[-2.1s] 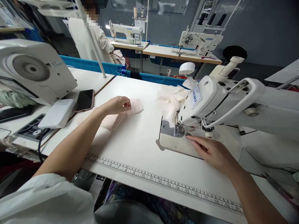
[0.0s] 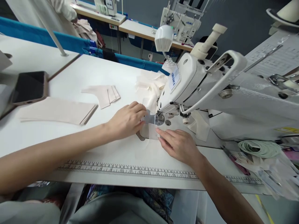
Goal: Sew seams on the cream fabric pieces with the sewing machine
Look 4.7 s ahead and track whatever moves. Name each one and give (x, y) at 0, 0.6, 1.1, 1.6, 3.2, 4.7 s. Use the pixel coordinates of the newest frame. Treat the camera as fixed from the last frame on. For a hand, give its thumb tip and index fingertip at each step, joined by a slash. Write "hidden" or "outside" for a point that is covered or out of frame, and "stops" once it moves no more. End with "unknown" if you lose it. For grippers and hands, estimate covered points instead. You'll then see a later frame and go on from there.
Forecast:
small curved cream fabric piece: (149, 132) (152, 138) stops
bunch of sewn cream fabric pieces: (150, 88) (149, 86) (153, 84) (153, 84) (155, 81) hidden
left hand: (147, 121)/(148, 116) (150, 103)/(151, 105) (153, 74)/(153, 81) (155, 76)/(150, 81) (158, 80)/(155, 79) (86, 149)/(103, 143)
right hand: (161, 138)/(156, 130) (162, 138)/(155, 132) (164, 137)/(158, 132) (167, 133)/(160, 129) (169, 134)/(161, 132) (165, 134)/(159, 130)

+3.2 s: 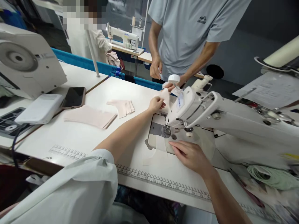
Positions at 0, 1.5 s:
left hand: (167, 99)/(165, 98) (109, 146)/(122, 142)

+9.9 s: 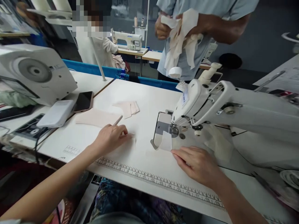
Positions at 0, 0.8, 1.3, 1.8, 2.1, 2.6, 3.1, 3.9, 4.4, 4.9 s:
large cream fabric panel: (121, 141) (148, 156) (153, 157) (162, 146) (161, 145) (161, 145) (159, 146) (161, 145) (162, 145) (158, 146)
left hand: (131, 135)/(125, 136) (163, 145)/(153, 148) (174, 142)/(161, 143) (169, 135)/(167, 139) (164, 133)/(162, 136) stops
right hand: (176, 156)/(171, 155) (162, 189)/(150, 178) (166, 170)/(156, 163) (175, 160)/(166, 157) (174, 155)/(167, 157) (174, 153)/(168, 158) (172, 154)/(168, 160) (169, 151)/(165, 159) (181, 144)/(175, 140) (173, 143)/(170, 137)

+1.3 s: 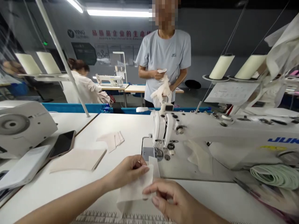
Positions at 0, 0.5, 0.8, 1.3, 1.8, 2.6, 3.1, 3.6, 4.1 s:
large cream fabric panel: (136, 187) (147, 172) (147, 170) (147, 171) (146, 172) (147, 171) (148, 170) (145, 173) (144, 170)
left hand: (153, 164)/(145, 169) (153, 158)/(152, 163) (149, 157)/(148, 160) (151, 157)/(148, 159) (151, 158)/(149, 159) (151, 159)/(149, 158) (151, 157)/(148, 159) (151, 157)/(148, 159) (137, 166)/(138, 161)
right hand: (151, 198)/(142, 194) (160, 184)/(153, 184) (159, 179)/(154, 184) (159, 177)/(156, 184) (158, 178)/(156, 187) (155, 175)/(155, 186) (165, 164)/(160, 162) (159, 166)/(156, 159) (158, 167)/(156, 160)

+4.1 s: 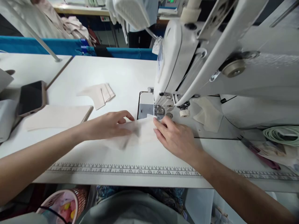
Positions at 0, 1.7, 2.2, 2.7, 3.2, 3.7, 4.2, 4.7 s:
sheer cream fabric piece: (208, 115) (208, 115) (208, 115) (208, 115) (208, 115) (218, 115) (219, 118) (220, 118)
left hand: (131, 129)/(133, 122) (95, 116)/(100, 100) (118, 137)/(116, 138) (108, 147)/(107, 152) (123, 151)/(132, 153) (210, 131)/(214, 122) (209, 131)/(211, 121) (219, 120)/(213, 127)

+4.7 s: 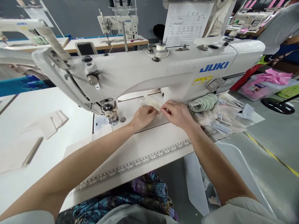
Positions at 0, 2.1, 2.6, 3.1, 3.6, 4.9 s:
sheer cream fabric piece: (156, 108) hidden outside outside (37, 201) (97, 141)
left hand: (156, 110)/(157, 116) (121, 166)/(133, 140) outside outside (48, 175)/(57, 181) (101, 123)/(101, 127)

